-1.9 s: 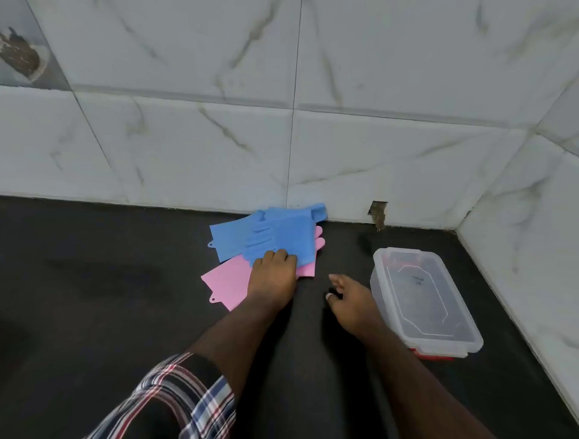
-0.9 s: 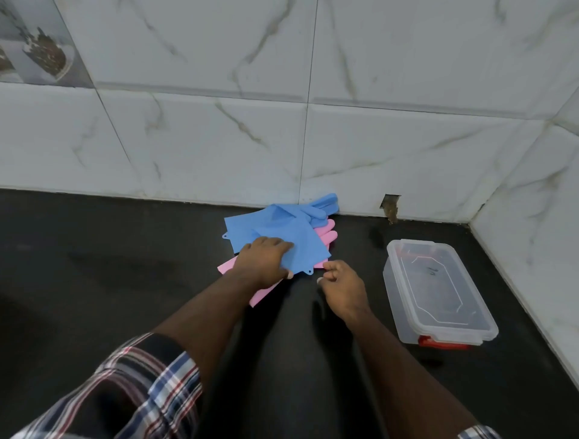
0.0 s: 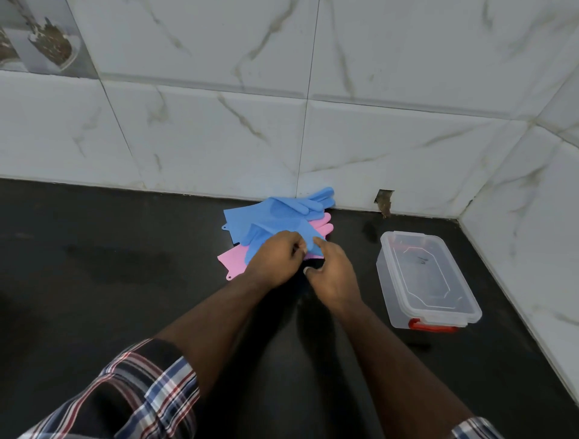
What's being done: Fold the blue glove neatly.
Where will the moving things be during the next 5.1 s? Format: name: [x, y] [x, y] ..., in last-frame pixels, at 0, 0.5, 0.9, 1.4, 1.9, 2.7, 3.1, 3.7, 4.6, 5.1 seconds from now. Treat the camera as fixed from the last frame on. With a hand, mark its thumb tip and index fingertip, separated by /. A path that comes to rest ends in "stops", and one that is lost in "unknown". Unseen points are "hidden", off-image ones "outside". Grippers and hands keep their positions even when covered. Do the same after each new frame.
blue rubber glove: [285, 232] [295, 246] [318, 262] [317, 282] [317, 282] [314, 273] [317, 310] [301, 334] [287, 354] [287, 354]
left hand: [302, 247]/[302, 250] [264, 254]/[266, 225] [287, 248]/[284, 249] [325, 312]/[330, 314] [378, 340]/[383, 346] [287, 296]/[282, 281] [286, 322]/[280, 329] [248, 325]/[254, 308] [265, 303]/[267, 286] [274, 291]/[276, 276]
right hand: [309, 270]/[315, 242] [340, 253]/[342, 252] [368, 285]/[371, 265] [315, 313]/[318, 300] unknown

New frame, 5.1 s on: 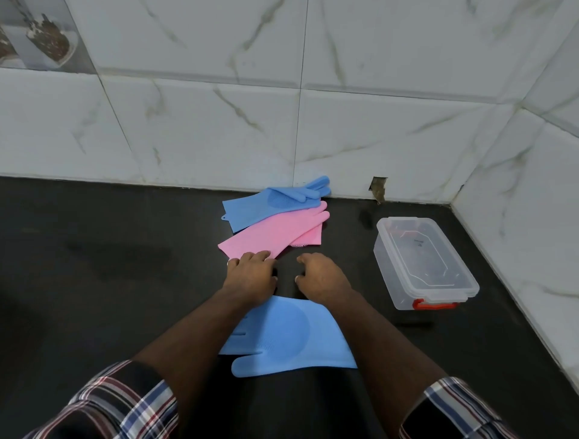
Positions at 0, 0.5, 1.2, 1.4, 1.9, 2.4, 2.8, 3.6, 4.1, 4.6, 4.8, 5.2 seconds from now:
blue rubber glove: [272, 203] [272, 203] [275, 198] [274, 197] [293, 229] [298, 242] [297, 243] [311, 228] [288, 317] [295, 333] [295, 326] [291, 326]
left hand: [274, 276]/[275, 262] [268, 254]/[264, 252] [270, 208]/[271, 208] [271, 204]/[270, 209] [280, 219]/[279, 226] [275, 247]/[266, 237] [278, 255]/[274, 256] [259, 224]/[265, 242] [258, 266]/[252, 272] [244, 276]/[241, 279] [230, 282]/[232, 282] [221, 310]/[204, 325]
right hand: [301, 275]/[301, 255] [290, 256]/[290, 246] [294, 218]/[300, 214] [292, 220]/[298, 215] [305, 219]/[304, 212] [318, 240]/[318, 242] [315, 237]/[321, 233] [315, 222]/[300, 219] [313, 310]/[305, 301] [331, 324]/[334, 306] [341, 306]/[338, 290] [340, 314]/[345, 292]

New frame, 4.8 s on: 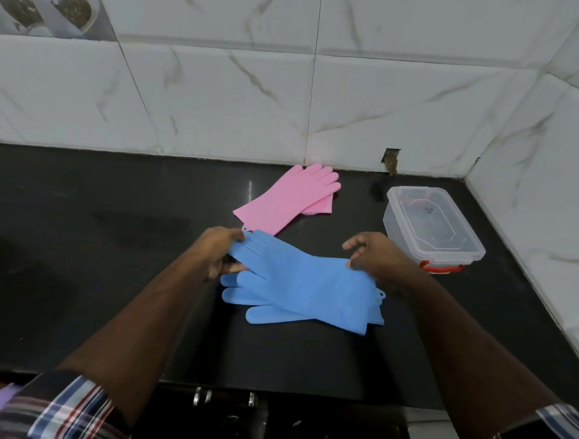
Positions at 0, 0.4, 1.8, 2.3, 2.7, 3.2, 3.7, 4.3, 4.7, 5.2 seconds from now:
blue rubber glove: [305, 281] [300, 282] [292, 264] [294, 274] [299, 276] [295, 264] [296, 263] [298, 264] [295, 267] [291, 264]
left hand: [245, 240]/[246, 239] [236, 265]/[221, 275] [264, 279]/[266, 282] [249, 259]/[251, 263] [237, 259]/[233, 265] [254, 267]/[257, 257] [277, 280]/[279, 279] [277, 282]/[282, 280] [224, 248]/[219, 249] [222, 253]/[220, 257]
right hand: [349, 264]/[346, 250] [347, 273]/[353, 254] [328, 296]/[319, 288] [342, 281]/[335, 274] [355, 263]/[356, 256] [351, 260]/[354, 246] [361, 244]/[364, 247] [362, 238]/[366, 240] [329, 259]/[323, 253] [307, 284]/[299, 281]

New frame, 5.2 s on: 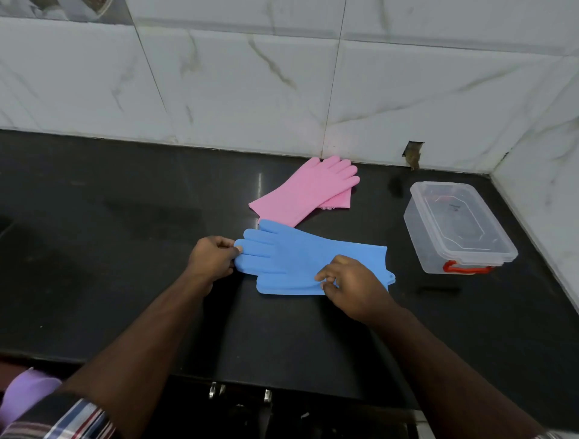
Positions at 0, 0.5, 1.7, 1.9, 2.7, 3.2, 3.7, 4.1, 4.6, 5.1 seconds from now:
blue rubber glove: [309, 272] [309, 272] [309, 272] [309, 272] [309, 272] [309, 272] [309, 272] [309, 272] [309, 272] [334, 278]
blue rubber glove: [309, 260] [309, 260] [304, 265] [303, 266] [303, 266] [315, 267] [318, 269] [324, 270] [324, 270] [328, 273]
left hand: [239, 247]/[237, 250] [249, 245]/[244, 246] [246, 226]/[252, 229] [249, 226]/[255, 231] [264, 219]/[264, 227] [267, 222]/[263, 230] [269, 221]/[263, 230] [325, 264]/[319, 242] [332, 280]/[320, 240] [337, 293]/[337, 248]
right hand: [326, 281]/[318, 278] [327, 288]/[319, 279] [297, 229]/[295, 220] [286, 226]/[287, 216] [286, 228]/[282, 222] [340, 244]/[348, 248] [359, 251]/[368, 258] [368, 264]/[378, 251] [385, 270]/[390, 243] [385, 278]/[383, 254]

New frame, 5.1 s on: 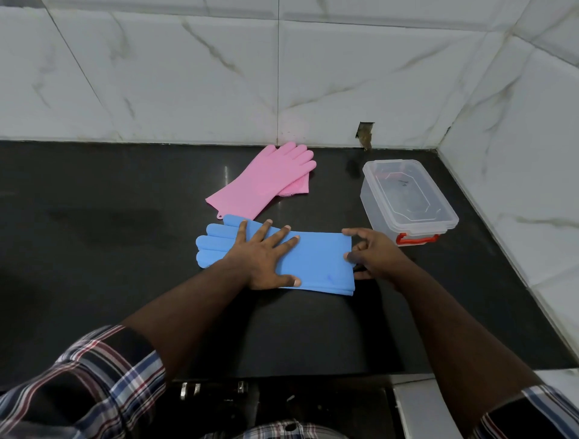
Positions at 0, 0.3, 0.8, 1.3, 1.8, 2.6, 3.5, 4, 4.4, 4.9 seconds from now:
blue rubber glove: [289, 263] [289, 261] [290, 258] [298, 260] [284, 263] [257, 279] [254, 267] [248, 266] [250, 266] [258, 265]
blue rubber glove: [289, 259] [289, 257] [288, 253] [296, 253] [281, 251] [247, 258] [248, 255] [242, 254] [247, 255] [256, 254]
left hand: [299, 277]/[297, 233] [298, 278]/[297, 234] [304, 277]/[301, 232] [300, 275]/[295, 233] [284, 272]/[275, 227] [236, 252]/[240, 228] [223, 239]/[224, 243] [223, 236]/[224, 237] [233, 236]/[232, 212] [261, 250]/[257, 225]
right hand: [344, 258]/[341, 234] [336, 265]/[335, 243] [344, 264]/[340, 226] [341, 251]/[336, 210] [295, 243]/[292, 198] [229, 258]/[236, 219] [277, 250]/[274, 239] [265, 254]/[261, 236] [275, 256]/[271, 238] [277, 255]/[275, 235]

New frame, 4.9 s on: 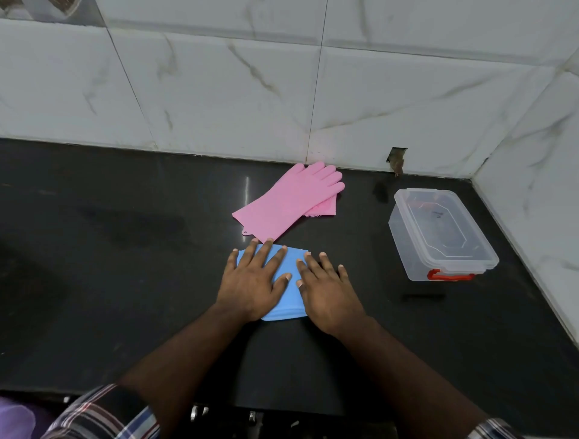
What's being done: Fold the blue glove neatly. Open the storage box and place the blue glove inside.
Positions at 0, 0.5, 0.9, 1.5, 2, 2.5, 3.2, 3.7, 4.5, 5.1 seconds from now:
blue rubber glove: [282, 290] [286, 288] [294, 284] stops
clear plastic storage box with red latches: [438, 239] [438, 239] [438, 239] [438, 239] [432, 242] [378, 261] [392, 262] [399, 262] [409, 266] [409, 266]
clear plastic box lid: [444, 228] [444, 228] [444, 228] [444, 228] [436, 229] [378, 249] [386, 252] [389, 248] [431, 215] [489, 226]
left hand: [285, 272]/[282, 245] [285, 272]/[281, 244] [286, 275]/[280, 242] [364, 246]/[359, 227] [415, 238]/[392, 224] [361, 235]/[346, 226] [365, 233]/[364, 224] [366, 231]/[369, 225] [414, 192]/[409, 192] [434, 216]/[437, 194]
right hand: [301, 279]/[300, 257] [298, 281]/[300, 257] [302, 279]/[301, 256] [377, 249]/[374, 226] [462, 248]/[470, 231] [437, 239]/[441, 228] [419, 220]/[410, 225] [422, 213]/[412, 211] [499, 166]/[494, 164] [534, 258]/[530, 253]

